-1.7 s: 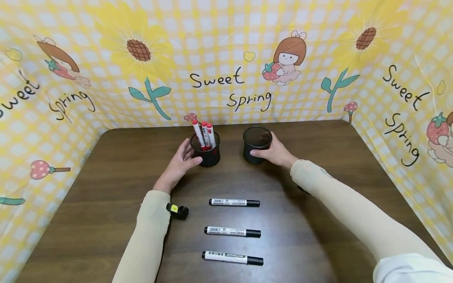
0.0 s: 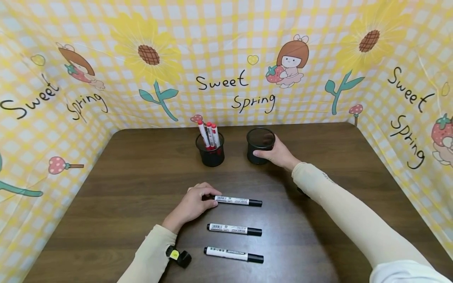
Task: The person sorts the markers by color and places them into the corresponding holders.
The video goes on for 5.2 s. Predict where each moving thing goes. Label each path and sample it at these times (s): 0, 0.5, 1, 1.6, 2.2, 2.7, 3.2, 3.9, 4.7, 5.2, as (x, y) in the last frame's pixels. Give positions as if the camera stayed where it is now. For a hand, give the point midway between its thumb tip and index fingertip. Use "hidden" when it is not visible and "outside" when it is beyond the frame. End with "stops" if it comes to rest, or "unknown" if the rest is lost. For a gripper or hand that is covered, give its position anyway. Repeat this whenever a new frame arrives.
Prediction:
white marker with black cap: (236, 200) (233, 195) (233, 186) (230, 182) (242, 156) (251, 130) (254, 134) stops
left hand: (213, 198) (209, 190) (211, 178) (219, 164) (234, 141) (243, 115) (249, 119) (249, 127) (250, 125) (251, 122)

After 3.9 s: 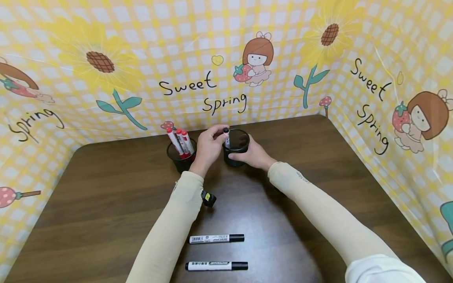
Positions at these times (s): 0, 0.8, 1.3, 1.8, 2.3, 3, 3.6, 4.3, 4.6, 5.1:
white marker with black cap: (217, 238) (217, 238) (217, 238) (217, 238) (217, 238) (215, 238) (216, 237) (213, 219) (212, 209) (218, 171)
left hand: (221, 130) (222, 127) (222, 124) (214, 128) (191, 186) (188, 239) (187, 239) (187, 216) (190, 202) (202, 162)

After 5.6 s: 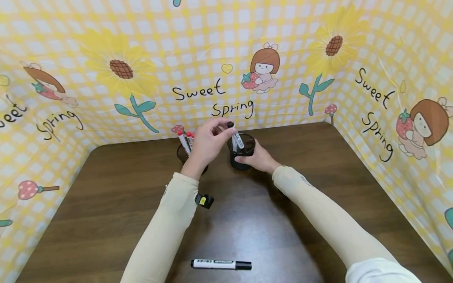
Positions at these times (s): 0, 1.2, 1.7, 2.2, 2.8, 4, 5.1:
white marker with black cap: (237, 138) (246, 142) (240, 147) (238, 148) (240, 147) (236, 145) (235, 146)
left hand: (227, 126) (240, 129) (235, 137) (230, 138) (233, 139) (229, 138) (199, 233)

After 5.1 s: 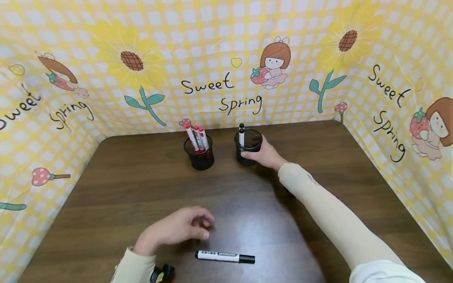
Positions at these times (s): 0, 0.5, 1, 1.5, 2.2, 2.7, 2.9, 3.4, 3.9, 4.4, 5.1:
white marker with black cap and bold lettering: (225, 256) (225, 257) (226, 256) (228, 254) (220, 217) (215, 212) (216, 213) (223, 190) (235, 148) (245, 134) (251, 144)
left hand: (205, 226) (196, 255) (198, 254) (200, 243) (192, 211) (192, 198) (197, 192) (208, 178) (226, 137) (238, 124) (245, 137)

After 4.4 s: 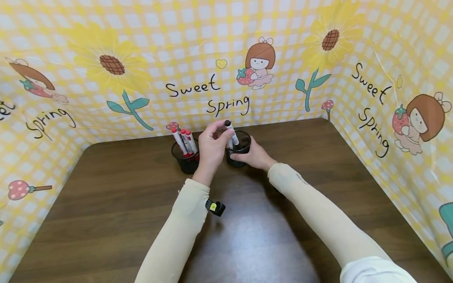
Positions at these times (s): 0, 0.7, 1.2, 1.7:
white marker with black cap and bold lettering: (233, 136) (240, 145) stops
left hand: (224, 126) (233, 139) stops

